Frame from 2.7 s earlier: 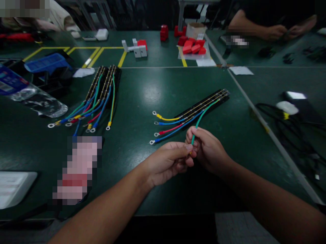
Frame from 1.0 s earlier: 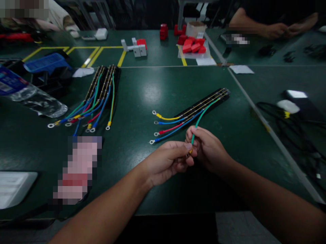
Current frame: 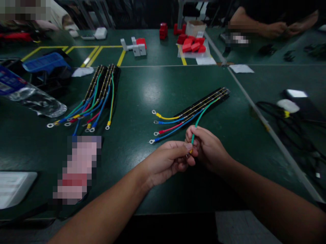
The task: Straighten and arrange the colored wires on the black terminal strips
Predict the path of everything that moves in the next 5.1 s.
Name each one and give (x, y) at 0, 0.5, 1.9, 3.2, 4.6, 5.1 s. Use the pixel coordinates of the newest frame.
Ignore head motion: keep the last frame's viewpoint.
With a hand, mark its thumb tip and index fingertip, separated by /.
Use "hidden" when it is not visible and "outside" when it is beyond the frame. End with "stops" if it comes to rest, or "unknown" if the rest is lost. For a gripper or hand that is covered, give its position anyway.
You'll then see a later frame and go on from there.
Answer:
left hand: (193, 147)/(196, 154) (192, 146)/(194, 154) (191, 146)/(194, 153) (190, 144)/(195, 152) (189, 140)/(193, 149) (191, 142)/(192, 150)

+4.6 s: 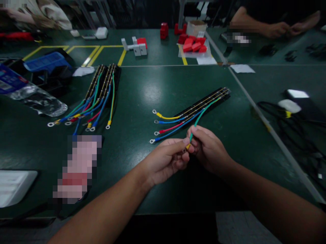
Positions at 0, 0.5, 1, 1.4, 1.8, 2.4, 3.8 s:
left hand: (189, 139)/(193, 149) (192, 142)/(192, 150) (192, 142)/(194, 150) (192, 141)/(193, 152) (192, 143)/(198, 152) (193, 144)/(194, 154) (188, 150)/(185, 151)

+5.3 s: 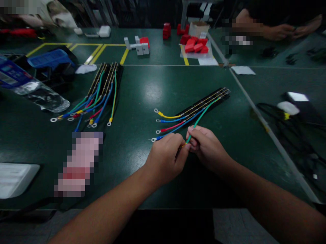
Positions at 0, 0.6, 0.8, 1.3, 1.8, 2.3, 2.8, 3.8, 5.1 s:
left hand: (187, 146)/(184, 150) (188, 145)/(186, 143) (189, 146)/(186, 145) (189, 146)/(185, 150) stops
right hand: (187, 128)/(194, 141) (188, 127)/(192, 138) (188, 127)/(192, 138) (188, 127)/(190, 137) stops

